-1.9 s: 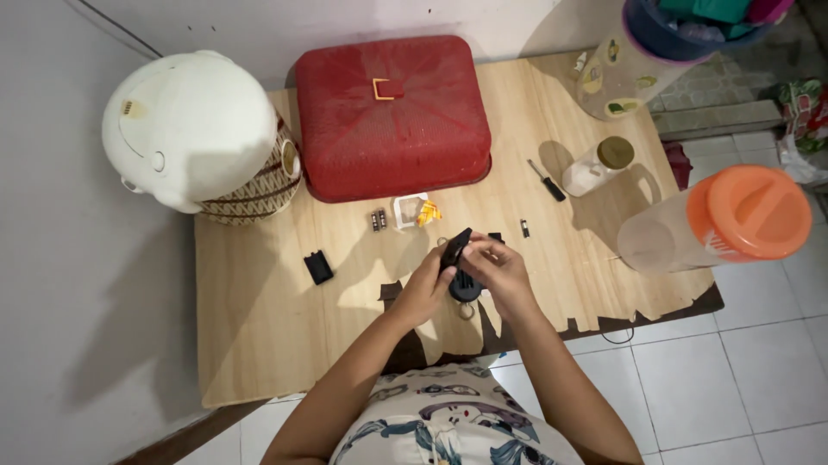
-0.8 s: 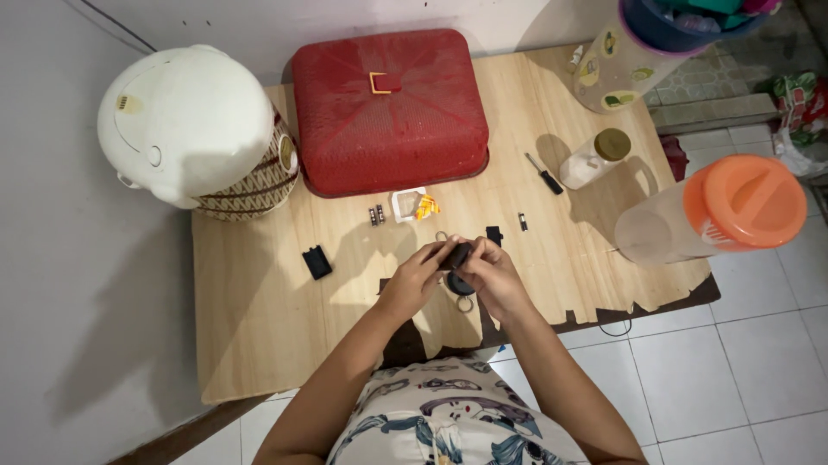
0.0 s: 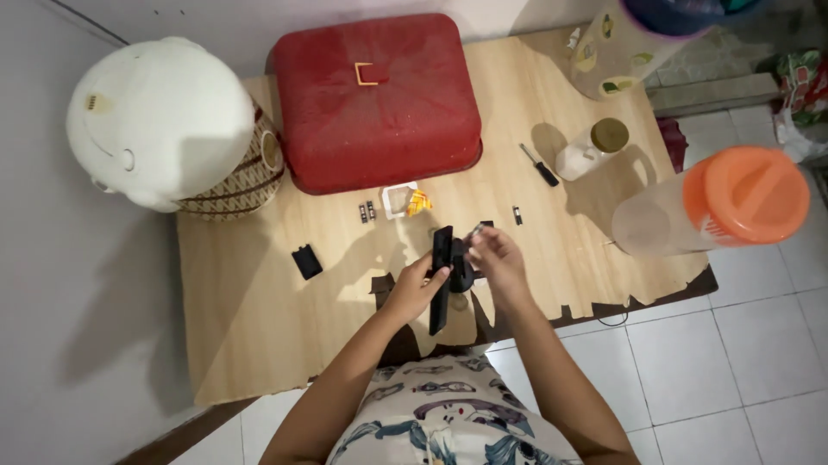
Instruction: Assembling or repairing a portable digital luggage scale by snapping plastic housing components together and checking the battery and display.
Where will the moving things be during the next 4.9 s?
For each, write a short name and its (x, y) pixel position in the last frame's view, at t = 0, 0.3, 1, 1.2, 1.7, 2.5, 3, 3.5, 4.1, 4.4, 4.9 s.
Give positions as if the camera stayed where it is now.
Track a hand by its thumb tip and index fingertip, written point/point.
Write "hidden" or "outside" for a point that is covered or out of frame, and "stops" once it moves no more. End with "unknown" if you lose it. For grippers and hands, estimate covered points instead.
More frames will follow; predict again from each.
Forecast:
black remote control: (440, 279) (420, 286) (405, 290) (391, 292) (359, 308) (334, 320) (347, 305) (351, 297) (358, 283) (366, 280) (366, 298)
black remote battery cover: (307, 262) (307, 262) (307, 262) (307, 262) (307, 262) (318, 248) (356, 254) (364, 259) (372, 259) (379, 251) (381, 261)
black and silver AAA battery: (476, 232) (531, 215) (525, 216) (518, 211) stops
left hand: (447, 269)/(447, 254) (423, 271)/(419, 260) (404, 277)/(402, 272) (391, 277)/(389, 272) (354, 292)/(349, 285) (328, 297)/(332, 294) (350, 287)/(357, 277) (365, 285)/(362, 277) (369, 282)/(357, 274) (366, 276)/(366, 278) (360, 274)/(374, 282)
right hand: (474, 241)/(473, 232) (530, 219)/(533, 218) (531, 209)/(536, 205) (492, 231)/(492, 221) (367, 288)/(364, 278) (333, 251)/(330, 240) (376, 256)/(360, 247) (379, 271)/(374, 258) (385, 262)/(379, 240) (393, 257)/(386, 233) (394, 265)/(383, 240)

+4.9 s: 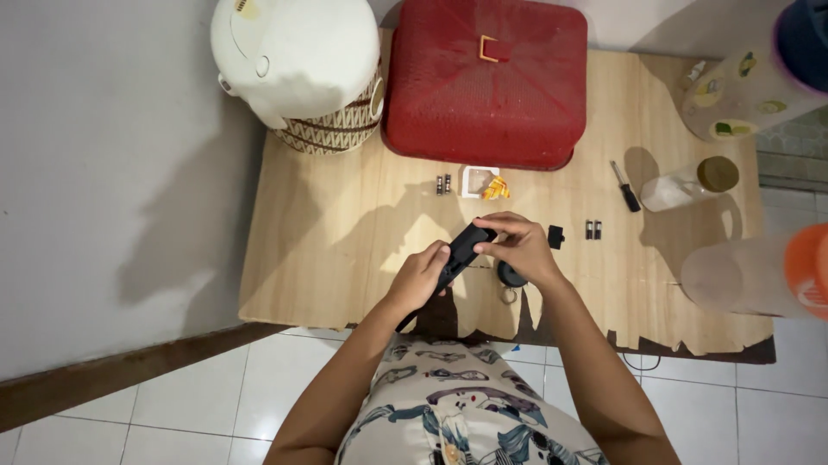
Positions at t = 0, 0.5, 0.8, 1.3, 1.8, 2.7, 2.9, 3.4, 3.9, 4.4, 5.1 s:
black remote control: (444, 273) (441, 270) (449, 257) (452, 254) (442, 279) (435, 293) (434, 293) (436, 286) (421, 274) (391, 262) (388, 240)
black remote battery cover: (472, 240) (470, 240) (470, 239) (476, 235) (479, 249) (470, 265) (472, 263) (472, 257) (446, 248) hidden hidden
left hand: (446, 247)/(454, 259) (455, 252)/(453, 253) (464, 258)/(453, 248) (464, 256)/(451, 250) (460, 248)/(458, 262) (455, 243)/(463, 276) (466, 265)/(462, 278) (468, 270)/(468, 270) (443, 261)/(439, 249) (393, 240)/(390, 242) (399, 253)/(391, 225)
right hand: (479, 248)/(476, 221) (476, 250)/(475, 221) (477, 250)/(476, 224) (484, 246)/(482, 214) (481, 257)/(477, 229) (469, 278)/(465, 250) (467, 280)/(464, 251) (489, 250)/(479, 249) (456, 248)/(452, 237) (413, 276)/(408, 263) (395, 265)/(391, 252)

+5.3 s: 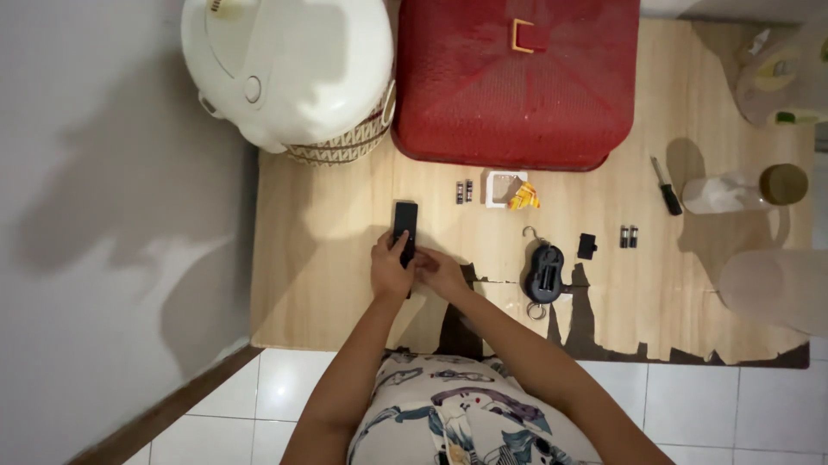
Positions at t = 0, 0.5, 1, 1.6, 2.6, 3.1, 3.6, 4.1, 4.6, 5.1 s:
black digital luggage scale: (545, 273) (545, 271) (533, 269) (461, 255) (439, 247) (462, 248) (477, 263) (484, 269) (469, 264) (466, 255)
black and silver AAA battery: (468, 191) (468, 191) (468, 191) (468, 191) (476, 190) (491, 244) (493, 266) (494, 287) (480, 285) (473, 268)
left hand: (412, 263)/(409, 232) (469, 260)/(468, 245) (501, 281)/(500, 274) (448, 238)/(462, 235) (417, 229)/(434, 224) (451, 229)/(461, 224) (472, 249)/(478, 242) (486, 258)/(485, 248) (468, 249)/(471, 243) (463, 246)/(463, 228)
right hand: (417, 271)/(416, 247) (536, 267)/(564, 249) (515, 285)/(556, 263) (464, 263)/(486, 226) (470, 205)/(480, 177) (507, 239)/(491, 236) (495, 273)/(501, 259) (498, 285)/(506, 281) (484, 290)/(488, 275) (477, 261)/(502, 236)

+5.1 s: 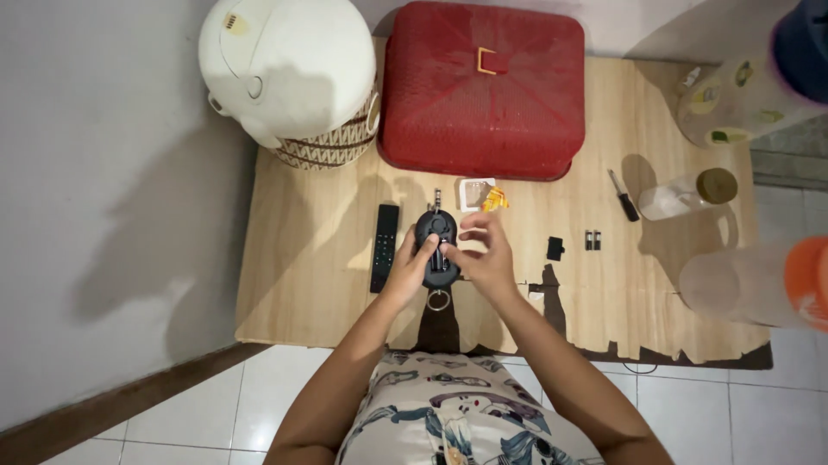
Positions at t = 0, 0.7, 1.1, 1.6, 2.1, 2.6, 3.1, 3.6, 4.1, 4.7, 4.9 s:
black digital luggage scale: (437, 249) (406, 246) (406, 250) (410, 242) (434, 247) (446, 249) (456, 254) (458, 254) (463, 254) (466, 255) (458, 255)
black and silver AAA battery: (442, 257) (409, 248) (410, 252) (414, 244) (439, 250) (452, 250) (462, 255) (466, 251) (471, 256) (474, 258) (464, 261)
black and silver AAA battery: (437, 198) (437, 198) (439, 190) (430, 208) (440, 253) (446, 272) (460, 274) (466, 273) (467, 271) (467, 267) (458, 266)
left hand: (433, 237)/(434, 225) (381, 229)/(395, 224) (382, 230)/(393, 228) (390, 223)/(406, 223) (415, 226)/(432, 226) (425, 226)/(443, 224) (437, 232)/(449, 230) (448, 245)/(456, 234) (455, 254)/(459, 233) (463, 259)/(466, 237) (453, 255)/(455, 234)
right hand: (444, 249)/(467, 226) (455, 188)/(458, 182) (443, 197)/(442, 182) (439, 223)/(444, 210) (445, 262)/(448, 255) (451, 283)/(450, 279) (455, 288)/(454, 279) (459, 287)/(461, 269) (457, 283)/(468, 267) (467, 269)/(496, 243) (501, 245)/(512, 229)

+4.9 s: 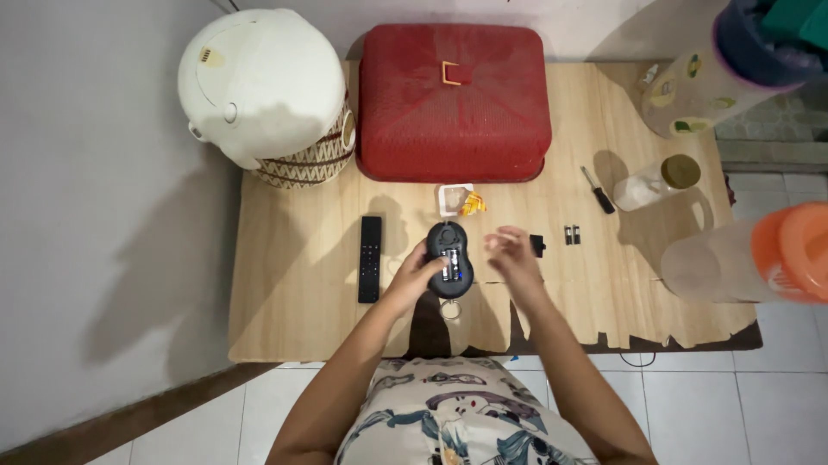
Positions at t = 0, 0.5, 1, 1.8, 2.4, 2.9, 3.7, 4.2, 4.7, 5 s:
black digital luggage scale: (449, 260) (435, 270) (444, 261) (455, 268) (453, 307) (450, 268) (462, 264) (462, 260) (458, 264) (457, 266)
small black scale battery cover: (537, 245) (533, 250) (518, 243) (453, 276) (447, 300) (462, 271) (460, 261) (460, 258) (457, 263) (456, 266)
black and silver AAA battery: (455, 265) (442, 276) (450, 266) (454, 292) (457, 315) hidden hidden hidden hidden hidden
black and silver AAA battery: (446, 266) (432, 278) (440, 266) (446, 290) (452, 309) hidden hidden hidden hidden hidden
left hand: (444, 260)/(445, 240) (419, 257)/(433, 249) (428, 246)/(441, 239) (440, 251)/(455, 252) (441, 252)/(462, 258) (368, 223)/(434, 234) (440, 253)/(453, 245) stops
right hand: (490, 247)/(500, 231) (534, 248)/(544, 242) (526, 244)/(529, 238) (452, 294)/(449, 266) (461, 307)/(464, 293) (470, 283)/(476, 279) (467, 267)/(480, 266) (469, 265)/(478, 249) (469, 270)/(474, 260) (470, 271)/(473, 263)

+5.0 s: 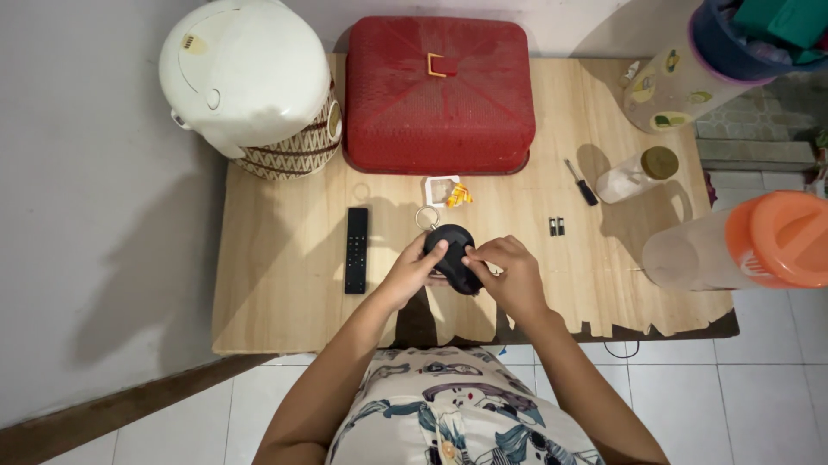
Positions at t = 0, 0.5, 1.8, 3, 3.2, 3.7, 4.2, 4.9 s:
black digital luggage scale: (454, 257) (457, 256) (454, 248) (474, 238) (475, 237) (482, 230) (484, 235) (498, 248)
left hand: (441, 242)/(449, 238) (440, 238)/(450, 234) (395, 221)/(463, 222) (458, 233)/(463, 206) (459, 231)/(462, 209) (471, 246)/(460, 192) (472, 253)/(460, 196) (486, 269)/(476, 207)
right hand: (468, 261)/(471, 252) (473, 256)/(472, 248) (452, 273)/(459, 269) (474, 260)/(495, 198) (473, 260)/(497, 199) (483, 255)/(506, 196) (483, 255)/(508, 196) (500, 276)/(522, 215)

